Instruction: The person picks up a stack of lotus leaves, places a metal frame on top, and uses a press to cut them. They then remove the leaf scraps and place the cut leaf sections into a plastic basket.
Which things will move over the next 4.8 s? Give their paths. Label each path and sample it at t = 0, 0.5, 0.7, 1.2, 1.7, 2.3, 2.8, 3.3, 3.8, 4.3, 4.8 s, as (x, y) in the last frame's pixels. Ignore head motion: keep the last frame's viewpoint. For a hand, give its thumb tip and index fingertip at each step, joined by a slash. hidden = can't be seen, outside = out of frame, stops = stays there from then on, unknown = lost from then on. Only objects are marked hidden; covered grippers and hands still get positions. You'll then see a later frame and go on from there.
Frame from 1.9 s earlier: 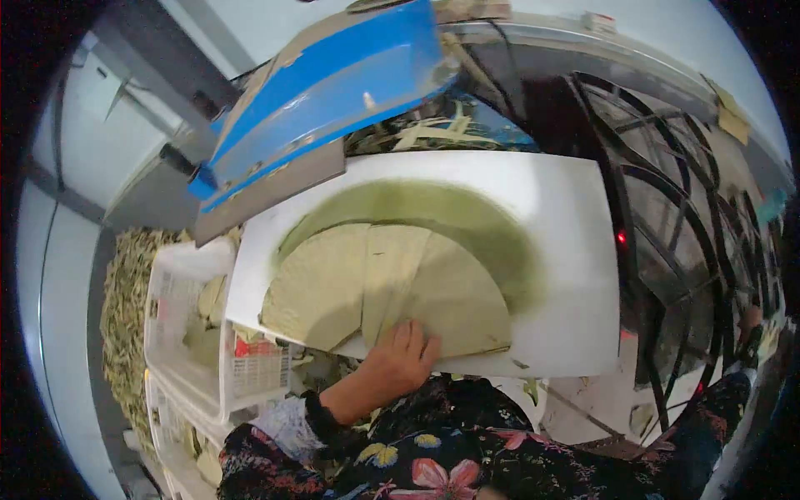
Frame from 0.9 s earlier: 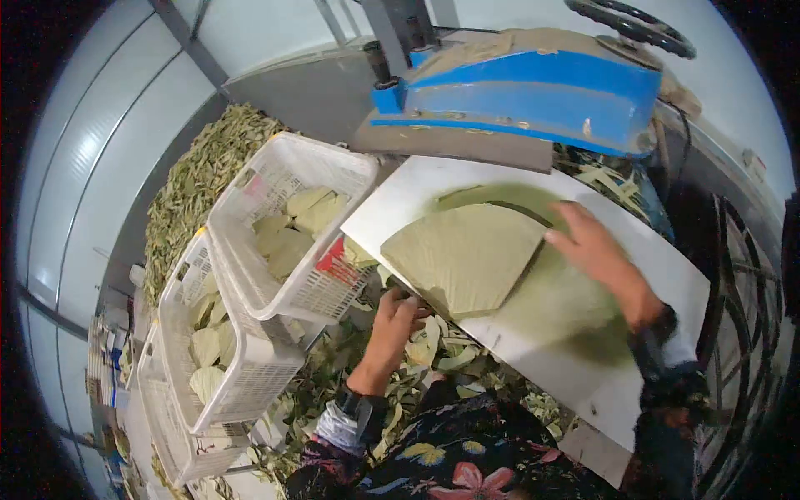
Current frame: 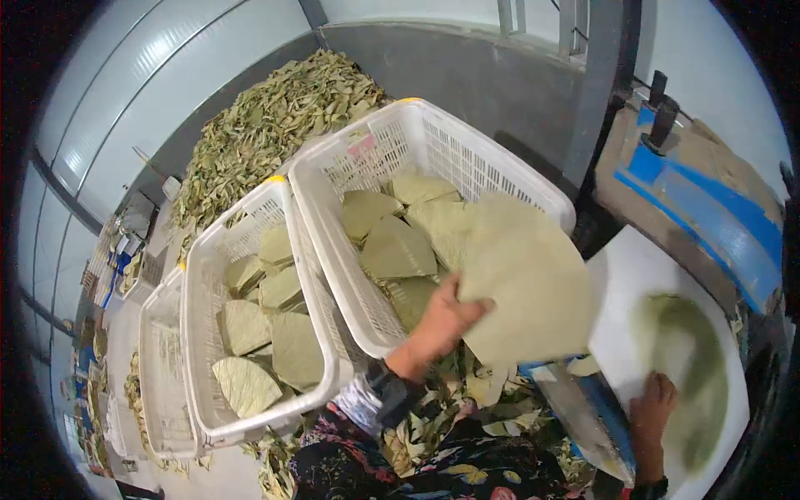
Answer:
cut fan-shaped leaf stack: (522, 281) (410, 211) (315, 245) (209, 281) (252, 308) hidden hidden hidden hidden hidden hidden
left hand: (491, 304)/(482, 278) (375, 233)/(368, 218) (290, 273)/(284, 256) (194, 308)/(193, 301) (228, 279)/(224, 274) (586, 485)/(598, 476) outside outside outside unknown
right hand: (642, 403)/(653, 377) (650, 404)/(662, 385) (644, 394)/(656, 378) (644, 393)/(654, 377) (662, 398)/(669, 385) outside unknown

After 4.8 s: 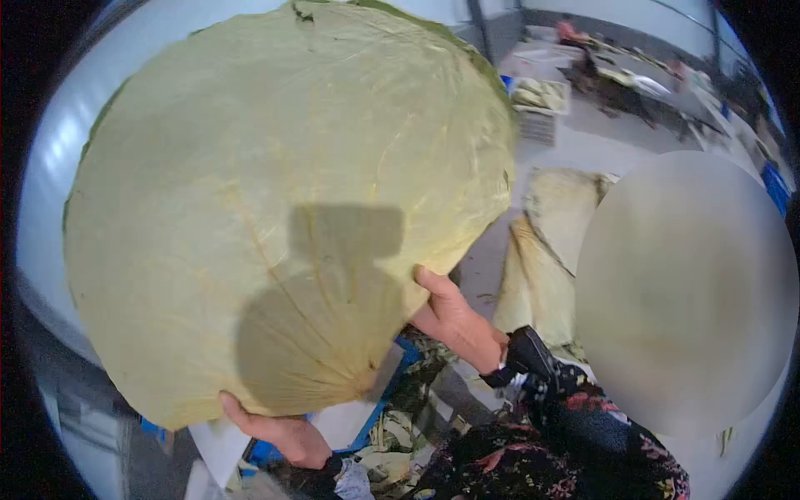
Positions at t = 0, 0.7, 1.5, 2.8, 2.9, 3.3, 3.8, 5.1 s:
stack of large lotus leaves: (288, 206) (212, 384) (176, 348) (157, 329) (175, 342) (155, 364) (193, 377) (177, 369)
black fan-shaped metal cutting frame: (361, 200) (361, 200) (361, 200) (361, 200) (361, 200) (361, 200) (361, 200) (319, 216)
left hand: (220, 398)/(228, 360) (245, 469)/(246, 457) (198, 423)/(188, 417) (195, 417)/(182, 419) (206, 418)/(192, 419) (188, 431)/(180, 427) (203, 417)/(192, 415) (267, 406)/(252, 391)
right hand: (417, 272)/(390, 248) (335, 345)/(340, 331) (277, 271)/(275, 260) (255, 281)/(251, 275) (265, 286)/(261, 280) (274, 312)/(272, 313) (262, 347)/(268, 342) (350, 202)/(347, 192)

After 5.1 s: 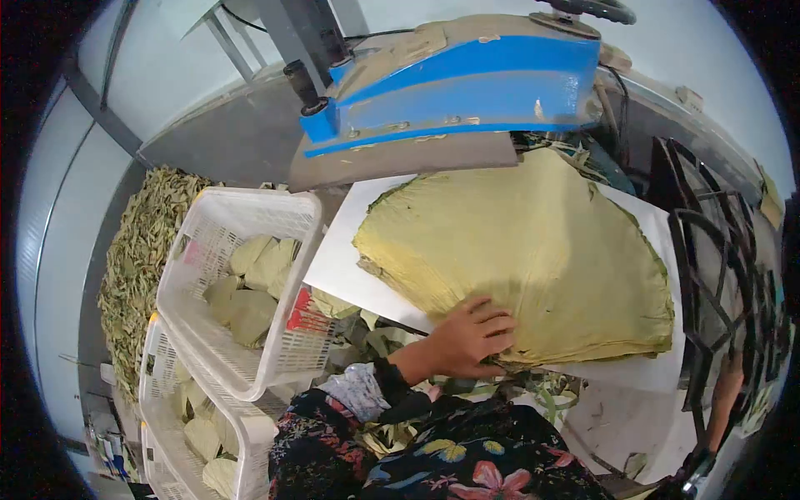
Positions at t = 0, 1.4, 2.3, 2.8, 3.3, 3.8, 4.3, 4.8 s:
stack of large lotus leaves: (525, 256) (549, 262) (492, 265) (477, 273) stops
black fan-shaped metal cutting frame: (712, 306) (554, 244) (533, 237) stops
left hand: (499, 372)/(512, 338) (501, 367)/(514, 336) (455, 385)/(464, 374) (465, 361)/(475, 347) (478, 321)/(489, 334) (479, 331)/(489, 336) (449, 355)/(462, 343) (467, 324)/(475, 341)
right hand: (726, 360)/(734, 348) (561, 268)/(563, 254) (489, 352)/(498, 326) (492, 336)/(503, 327) (509, 314)/(517, 316) (489, 344)/(500, 332) (497, 334)/(500, 328) (501, 337)/(506, 330)

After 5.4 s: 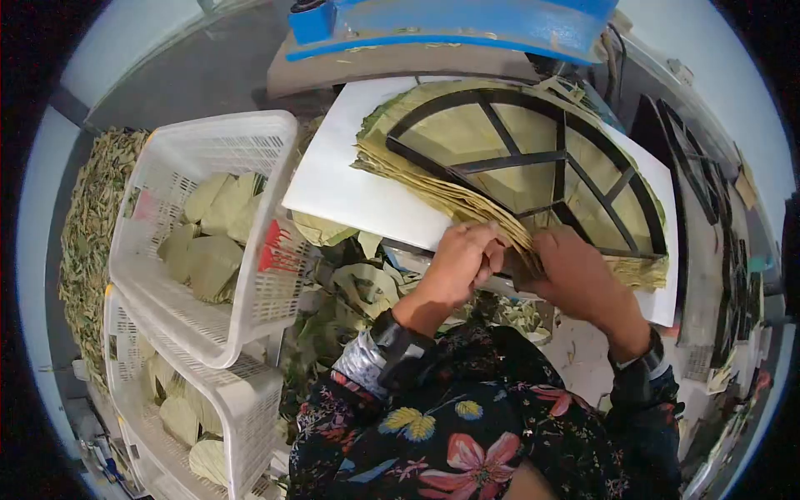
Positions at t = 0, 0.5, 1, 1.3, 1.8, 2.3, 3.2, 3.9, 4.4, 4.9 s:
left hand: (493, 224)/(503, 248) (510, 263)/(509, 286) (516, 262)/(516, 279) (502, 241)/(504, 256) (540, 264)/(531, 268) (596, 284)/(614, 248) (608, 259)/(616, 244) (600, 276)/(622, 236) (604, 254)/(618, 235) (604, 280)/(626, 244)
right hand: (533, 285)/(540, 247) (542, 247)/(550, 233) (524, 239)/(532, 233) (523, 244)/(526, 241) (538, 290)/(547, 268) (588, 324)/(601, 308) (593, 309)/(605, 281) (605, 303)/(619, 281) (603, 312)/(616, 280) (604, 313)/(615, 284)

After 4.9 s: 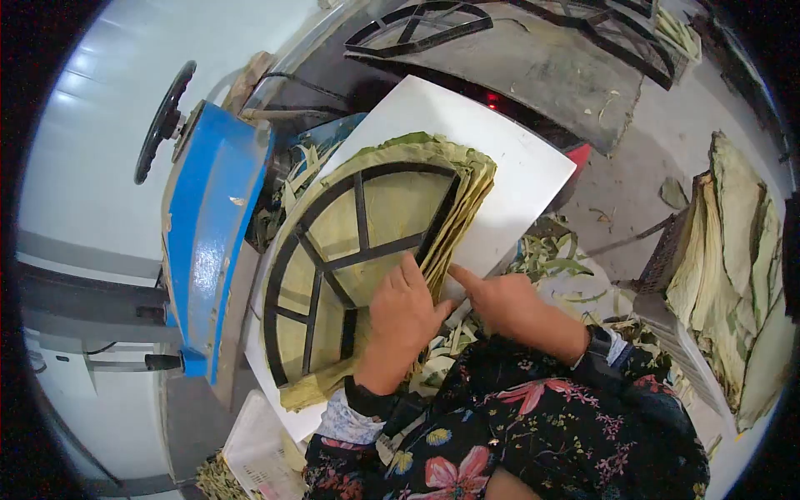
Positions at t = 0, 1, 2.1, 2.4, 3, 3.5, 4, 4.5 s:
stack of large lotus leaves: (369, 262) (363, 265) (393, 260) (437, 196) stops
blue press swing arm: (215, 237) (215, 237) (232, 276) (251, 276) (258, 257) (262, 265) (253, 264) (272, 260)
left hand: (435, 292)/(406, 253) (315, 316)/(290, 288) (169, 406)/(172, 393) (156, 410)/(158, 397) (167, 400)/(174, 387) (183, 401)/(187, 388) (178, 403)/(185, 390) (172, 395)/(179, 368)
right hand: (478, 297)/(459, 264) (406, 366)/(374, 335) (391, 379)/(362, 355) (261, 422)/(225, 378) (197, 387)/(209, 394) (227, 375)/(237, 387) (217, 366)/(231, 372) (219, 189)/(251, 213)

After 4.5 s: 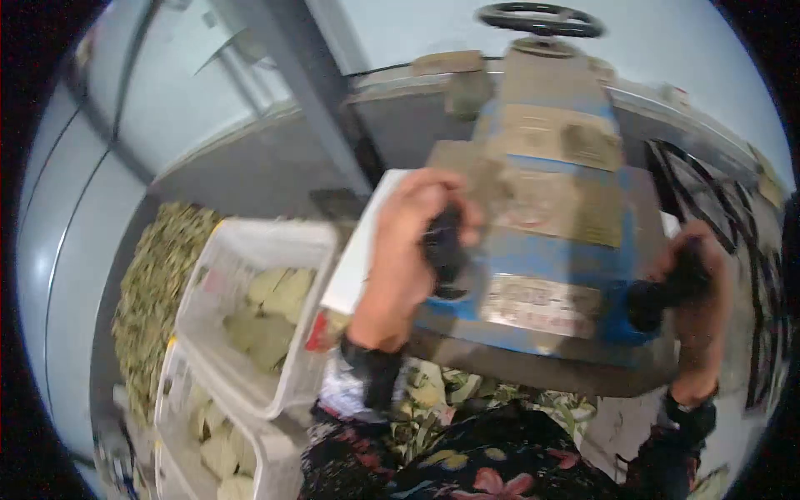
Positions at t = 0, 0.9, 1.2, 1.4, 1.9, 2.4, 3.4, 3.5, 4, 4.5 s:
stack of large lotus leaves: (619, 303) (619, 303) (619, 303) (619, 303) (619, 303) (525, 275) (521, 260) (521, 260) (522, 294) (539, 297)
black fan-shaped metal cutting frame: (612, 288) (612, 288) (612, 288) (612, 288) (612, 288) (533, 259) (528, 253) (529, 254) (524, 287) (619, 265)
blue press swing arm: (548, 212) (561, 222) (573, 215) (568, 217) (474, 183) (454, 117) stops
left hand: (435, 187)/(462, 182) (558, 251)/(566, 242) (558, 256)/(569, 246) (529, 237)/(538, 234) (402, 248)/(344, 192) (468, 342)/(484, 317) (425, 422)/(428, 414) (471, 336)/(476, 319) (480, 308)/(505, 304) (558, 395)/(581, 370)
right hand: (714, 240)/(679, 242) (716, 241)/(710, 251) (721, 250)/(709, 248) (726, 244)/(711, 244) (623, 270)/(655, 239) (634, 266)/(651, 262) (560, 284)/(567, 255) (557, 278)/(565, 253) (554, 309)/(556, 301) (664, 313)/(676, 304)

